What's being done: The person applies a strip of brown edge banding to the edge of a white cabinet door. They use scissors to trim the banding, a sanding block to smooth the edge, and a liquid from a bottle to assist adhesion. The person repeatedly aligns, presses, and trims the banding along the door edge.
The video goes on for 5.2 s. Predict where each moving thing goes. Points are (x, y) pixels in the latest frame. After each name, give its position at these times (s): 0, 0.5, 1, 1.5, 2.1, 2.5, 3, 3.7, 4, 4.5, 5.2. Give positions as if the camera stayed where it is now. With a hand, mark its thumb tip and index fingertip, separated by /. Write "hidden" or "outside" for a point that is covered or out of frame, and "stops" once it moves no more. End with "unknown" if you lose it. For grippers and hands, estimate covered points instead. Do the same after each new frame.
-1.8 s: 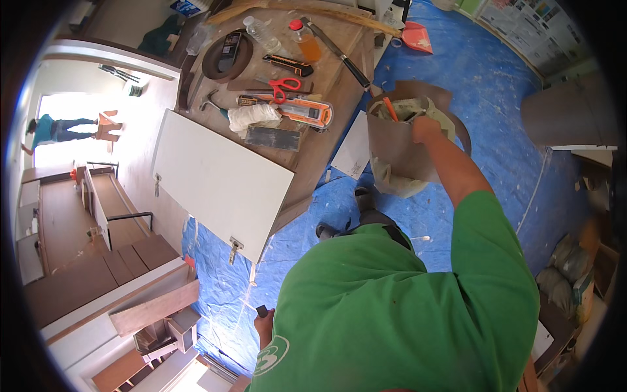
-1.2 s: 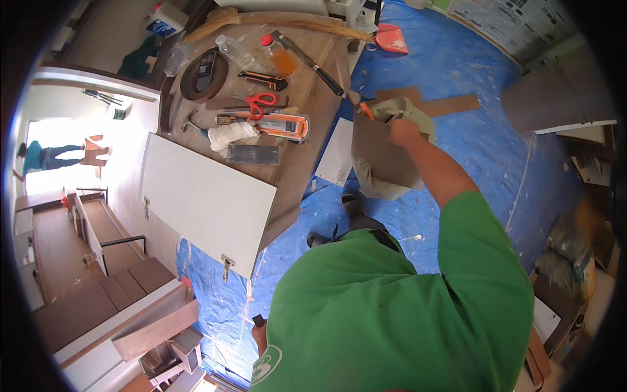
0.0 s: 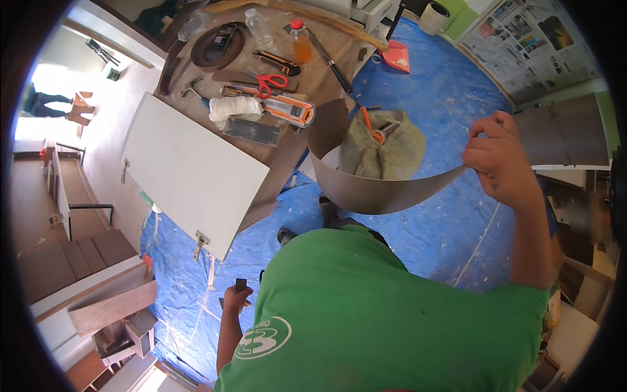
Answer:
wide curled brown veneer sheet: (364, 194) (377, 159) (379, 146) (361, 182) (357, 196) (377, 188) (372, 151) (357, 141) (354, 138) (354, 138) (337, 145)
narrow brown edge banding strip: (240, 286) (234, 283) (237, 292) (272, 222) (292, 197) (297, 204) (346, 152) (305, 199) (257, 224) (245, 245) (281, 242)
left hand: (251, 290)/(248, 290) (245, 287)/(242, 288) (249, 290)/(248, 292) (286, 222)/(287, 227) (329, 184)/(330, 168) (349, 195)/(342, 193) (359, 162)/(353, 166) (327, 192)/(325, 188) (272, 221)/(277, 222) (254, 237)/(258, 242) (271, 220)/(260, 208)
right hand: (478, 162)/(475, 163) (462, 102)/(457, 101) (425, 126)/(417, 126) (390, 179)/(386, 178) (445, 189)/(439, 185) (445, 93)/(435, 82) (393, 184)/(398, 180) (384, 139)/(383, 142) (380, 137)/(383, 143) (382, 135)/(384, 145) (331, 192)/(328, 192)

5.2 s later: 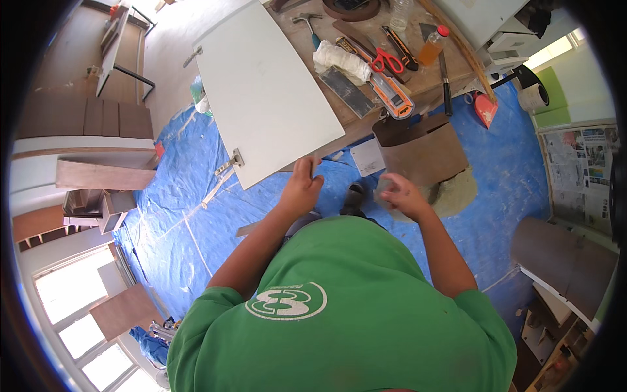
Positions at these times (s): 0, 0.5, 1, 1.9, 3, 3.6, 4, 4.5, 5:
narrow brown edge banding strip: (313, 204) (305, 188) (309, 179) (313, 169) (301, 164) (296, 168) (293, 167) (294, 166) (297, 164)
left hand: (318, 179)/(315, 163) (310, 174)/(296, 140) outside (258, 208)/(257, 206) (252, 192)/(249, 188) (251, 193)/(248, 192) (252, 191)/(240, 187) (253, 190)/(240, 187) (258, 187)/(250, 187)
right hand: (383, 188)/(379, 187) (375, 149)/(375, 158) (381, 156)/(381, 165) (383, 137)/(381, 140) (361, 125)/(364, 126) (342, 134)/(348, 134) (341, 134)/(348, 134) (342, 131)/(348, 134) (353, 127)/(357, 131)

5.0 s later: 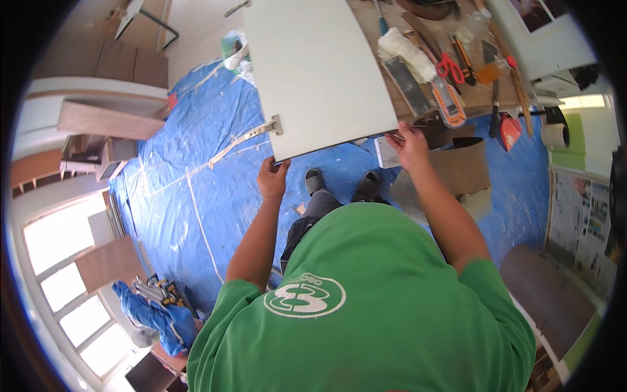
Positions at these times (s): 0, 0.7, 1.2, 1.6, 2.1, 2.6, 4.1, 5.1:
right hand: (401, 122)/(402, 126) (409, 121)/(408, 125) (419, 123)/(414, 134) (404, 133)/(409, 125) (404, 132)/(405, 127) (405, 130)/(404, 127) stops

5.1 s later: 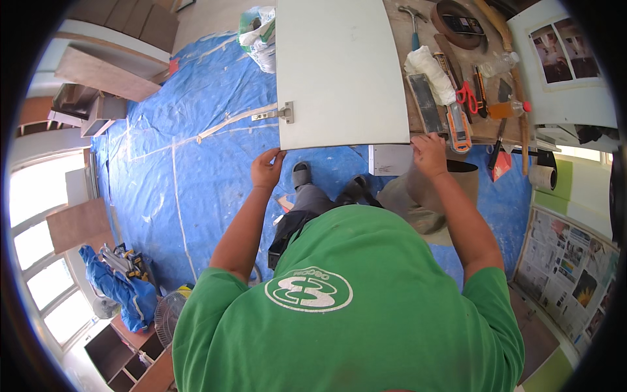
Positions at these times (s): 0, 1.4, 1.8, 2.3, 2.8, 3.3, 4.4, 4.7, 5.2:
narrow brown edge banding strip: (351, 145) (357, 148) (331, 132) (334, 130) (284, 121) (224, 118) (343, 49) (348, 21) outside
red-handled scissors: (465, 92) (465, 92) (465, 92) (465, 92) (465, 92) (465, 92) (459, 92) (465, 89) (448, 100)
left hand: (284, 152)/(281, 149) (259, 148)/(251, 137) (399, 157)/(397, 142) (410, 155)/(391, 152) (338, 138)/(317, 140) (239, 118)/(225, 125) (346, 52)/(327, 60) (354, 22)/(336, 30) outside
right hand: (415, 147)/(414, 144) (418, 163)/(422, 165) (422, 160)/(424, 161) (422, 159)/(425, 158) (356, 143)/(355, 131) (391, 140)/(397, 132) (459, 93)/(466, 91) (465, 93)/(470, 91) (442, 136)/(428, 96)

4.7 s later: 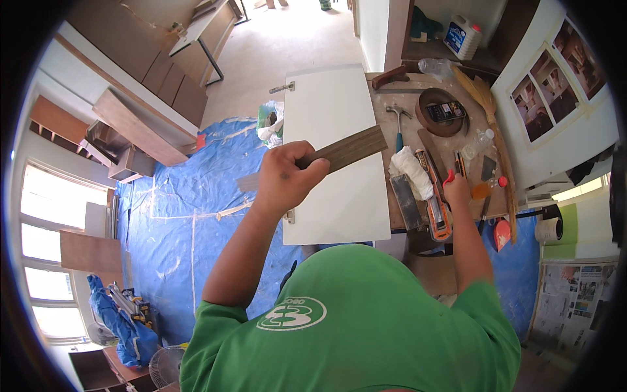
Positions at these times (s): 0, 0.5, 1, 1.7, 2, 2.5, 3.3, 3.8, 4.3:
narrow brown edge banding strip: (315, 162) (322, 138) (335, 154) (331, 168) stops
red-handled scissors: (449, 176) (400, 211) (376, 196) (366, 200) stops
left hand: (319, 164)/(308, 169) (335, 139)/(321, 146) (349, 156)/(338, 162) (345, 171)/(334, 176) (343, 173)/(332, 177) (344, 173)/(332, 178) (347, 174)/(333, 179) (349, 174)/(334, 179) (352, 176)/(337, 179)
right hand: (448, 180)/(453, 177) (392, 242)/(388, 207) (364, 234)/(363, 194) (356, 236)/(356, 197) (353, 238)/(354, 198) (354, 233)/(353, 200) (357, 231)/(353, 201) stops

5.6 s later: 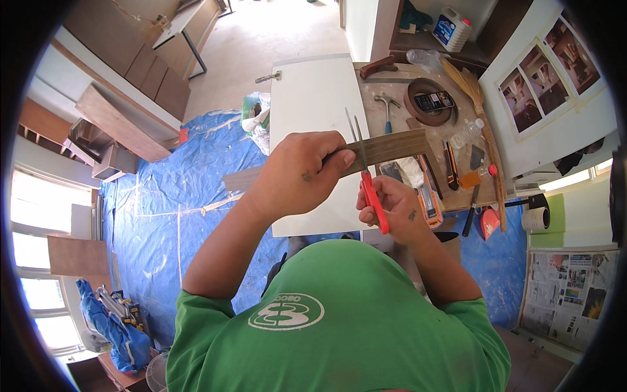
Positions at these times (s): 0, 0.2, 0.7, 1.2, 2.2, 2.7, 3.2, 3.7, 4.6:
narrow brown edge banding strip: (327, 159) (327, 159) (330, 156) (333, 153) (336, 153) (342, 156) (342, 165) (338, 184) (341, 199)
red-handled scissors: (366, 176) (367, 176) (371, 173) (373, 173) (375, 171) (373, 171) (366, 176) (358, 192) (360, 207)
right hand: (358, 210)/(362, 198) (359, 211)/(364, 199) (359, 210)/(366, 198) (360, 207)/(368, 197) (360, 203)/(368, 193) (360, 198)/(369, 192) (359, 195)/(362, 196) (351, 205)/(356, 211) (354, 216)/(359, 222)

